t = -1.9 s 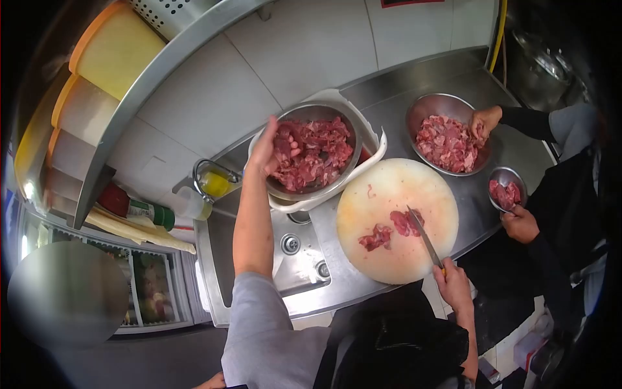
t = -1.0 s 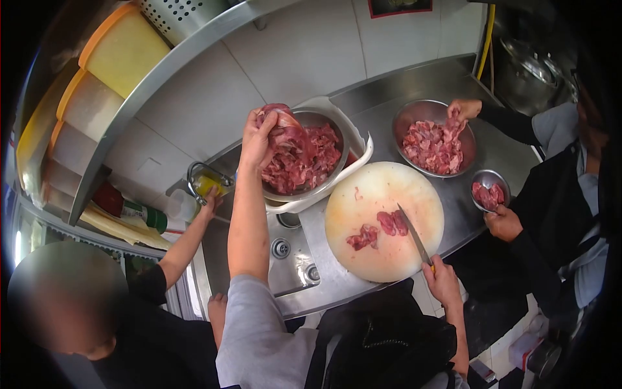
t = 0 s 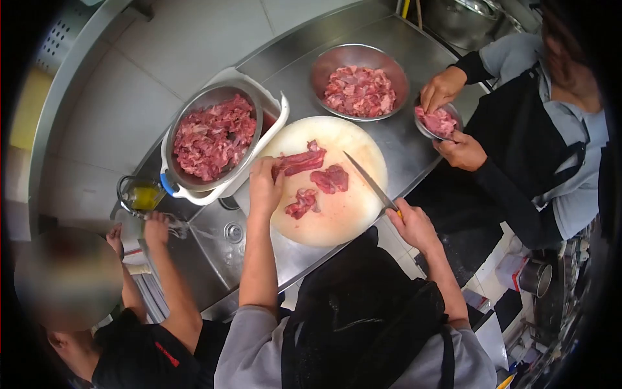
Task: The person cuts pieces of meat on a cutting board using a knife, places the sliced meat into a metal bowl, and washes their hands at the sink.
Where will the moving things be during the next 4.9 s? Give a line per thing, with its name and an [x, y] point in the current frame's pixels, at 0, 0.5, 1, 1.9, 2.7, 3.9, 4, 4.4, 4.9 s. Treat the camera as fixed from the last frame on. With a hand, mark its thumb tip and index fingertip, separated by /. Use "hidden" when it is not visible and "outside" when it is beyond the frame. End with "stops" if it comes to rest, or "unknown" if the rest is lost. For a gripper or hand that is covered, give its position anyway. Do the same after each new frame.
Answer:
knife with yellow handle: [377, 191] [386, 195] [388, 199] [376, 195] [355, 182] [374, 211] [383, 211] [390, 207] [388, 213]
long strip of raw meat: [299, 161] [296, 144] [288, 118] [312, 162] [313, 165] [315, 158] [314, 148] [317, 137] [422, 122]
left hand: [280, 174]/[279, 159] [288, 144]/[292, 141] [279, 116]/[280, 90] [295, 166]/[292, 153] [311, 180]/[305, 171] [322, 157]/[322, 151] [314, 141]/[318, 143] [311, 128]/[317, 128] [427, 125]/[425, 116]
right hand: [390, 212]/[397, 210] [399, 223]/[407, 221] [401, 222]/[409, 221] [391, 215]/[398, 214] [369, 198]/[377, 197] [395, 229]/[401, 228] [402, 230]/[407, 230] [406, 231]/[410, 229] [403, 235]/[406, 233]

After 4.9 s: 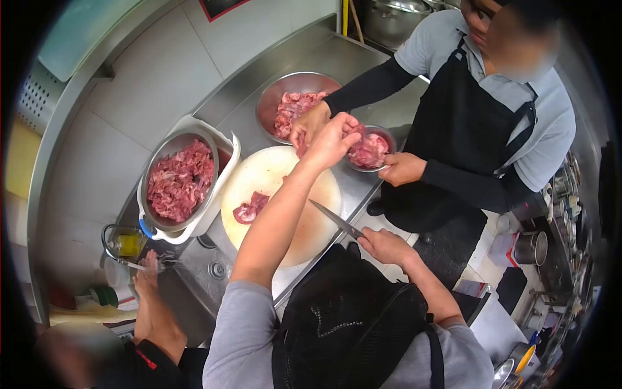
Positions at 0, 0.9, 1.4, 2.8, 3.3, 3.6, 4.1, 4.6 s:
knife with yellow handle: [342, 224] [320, 222] [341, 224] [335, 233] [331, 233] [329, 234] [324, 236] [323, 237]
long strip of raw meat: [354, 132] [255, 205] [243, 182] [295, 171] [330, 159] [305, 177] [267, 196] [271, 192]
left hand: [359, 134]/[357, 126] [256, 222]/[251, 206] [226, 178]/[244, 187] [304, 153]/[304, 160] [336, 145]/[336, 149] [320, 165]/[321, 170] [264, 169]/[262, 164] [266, 190]/[263, 183]
right hand: [361, 241]/[364, 239] [343, 237]/[350, 233] [358, 241]/[365, 240] [356, 250]/[360, 248] [353, 251]/[355, 246] [351, 251]/[353, 247] [347, 252]/[349, 248] [346, 254]/[350, 251]

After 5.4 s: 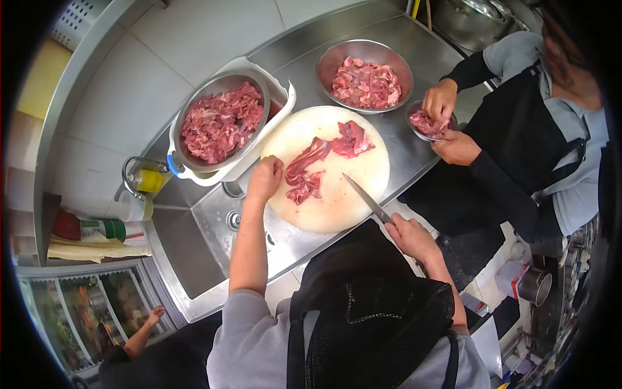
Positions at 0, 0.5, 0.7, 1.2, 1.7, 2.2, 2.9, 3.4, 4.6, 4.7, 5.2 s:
knife with yellow handle: [371, 202] [367, 191] [368, 186] [342, 171] [353, 173] [336, 189] [311, 191] [312, 191] [360, 206] [360, 206] [346, 203]
long strip of raw meat: [308, 159] [310, 158] [310, 166] [304, 167] [311, 162] [304, 175] [303, 175] [306, 177] [296, 179] [296, 178] [302, 174]
left hand: [281, 171]/[279, 165] [302, 144]/[304, 147] [301, 157]/[293, 151] [292, 179]/[288, 170] [300, 172]/[302, 164] [307, 196]/[300, 184] [302, 191]/[297, 184] [303, 194]/[297, 185] [316, 203]/[311, 195] [312, 197]/[303, 186] [305, 187]/[290, 180]
right hand: [388, 227]/[394, 225] [384, 213]/[390, 211] [384, 210]/[391, 208] [356, 185]/[363, 184] [368, 194]/[376, 196] [356, 209]/[362, 209] [329, 211]/[335, 212] [329, 212]/[337, 211] [378, 226]/[386, 227] [378, 224]/[387, 224] [362, 225]/[370, 223]

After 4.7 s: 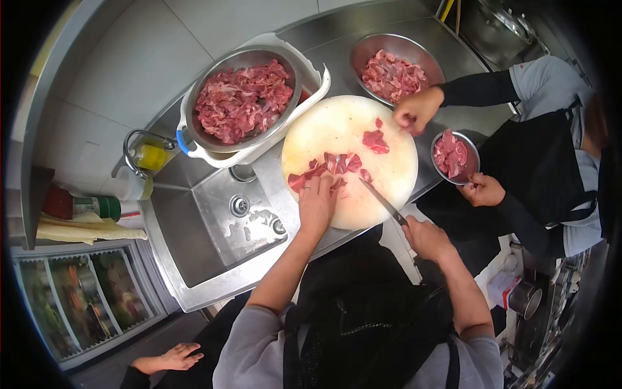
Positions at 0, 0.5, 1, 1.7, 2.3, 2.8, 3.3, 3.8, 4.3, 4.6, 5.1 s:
knife with yellow handle: [389, 206] [379, 201] [347, 196] [345, 193] [360, 206] [407, 169] [379, 183] [369, 144] [463, 139] [417, 149] [387, 94]
long strip of raw meat: [324, 169] [332, 166] [328, 168] [328, 168] [334, 169] [347, 164] [364, 148] [345, 121] [408, 65] hidden hidden
left hand: [340, 192]/[332, 179] [334, 181]/[320, 172] [319, 192]/[312, 182] [321, 189]/[318, 183] [320, 201]/[316, 196] [357, 184]/[336, 151] [379, 146]/[366, 131] [324, 106]/[337, 106] [403, 64]/[397, 55] [303, 114]/[299, 109] [346, 142]/[347, 137]
right hand: [406, 227]/[413, 227] [391, 226]/[398, 224] [361, 217]/[368, 214] [356, 210]/[361, 208] [385, 228]/[392, 226] [418, 199]/[425, 201] [397, 195]/[396, 196] [411, 160]/[410, 157] [490, 154]/[488, 159] [446, 160]/[450, 157] [407, 120]/[411, 115]

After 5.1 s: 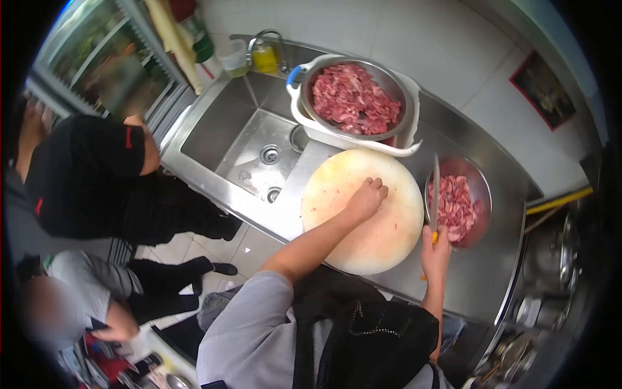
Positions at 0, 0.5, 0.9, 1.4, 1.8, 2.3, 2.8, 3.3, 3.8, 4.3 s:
knife with yellow handle: [435, 206] [473, 266] [439, 233] [384, 186] [372, 197] [387, 213] stops
left hand: [377, 198]/[381, 196] [468, 193]/[466, 189] [443, 202]/[447, 191] [237, 276]/[234, 272] [244, 328]/[244, 328] [206, 297]/[207, 296] [192, 257]/[193, 255] [196, 120]/[200, 118] [268, 83]/[272, 84] [263, 74]/[266, 75]
right hand: [425, 229]/[431, 231] [479, 251]/[484, 248] [474, 246]/[479, 244] [383, 234]/[397, 219] [368, 225]/[389, 212] [217, 221]/[218, 201] [223, 171]/[234, 154] [264, 78]/[276, 64] [252, 69]/[255, 64] [253, 71]/[253, 73]

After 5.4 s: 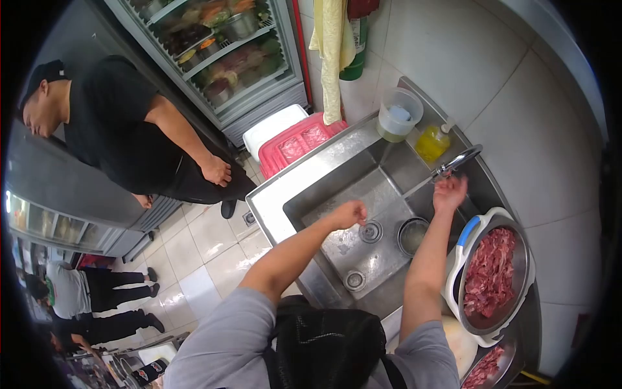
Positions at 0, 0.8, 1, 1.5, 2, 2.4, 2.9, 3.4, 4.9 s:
knife with yellow handle: [442, 371] [442, 371] [442, 371] [442, 371] [438, 373] [429, 383] outside outside outside
large clump of raw meat: hidden hidden hidden hidden [501, 275] [517, 276] [541, 301] [548, 351] [437, 368]
left hand: [362, 215]/[366, 216] [349, 237]/[353, 232] [344, 242]/[347, 235] [472, 305]/[491, 301] [489, 287]/[508, 278] [515, 281]/[524, 274] [548, 294]/[554, 300] unknown
right hand: [449, 171]/[443, 172] [372, 301]/[387, 293] [387, 366]/[399, 362] outside outside/[447, 388] outside outside outside outside

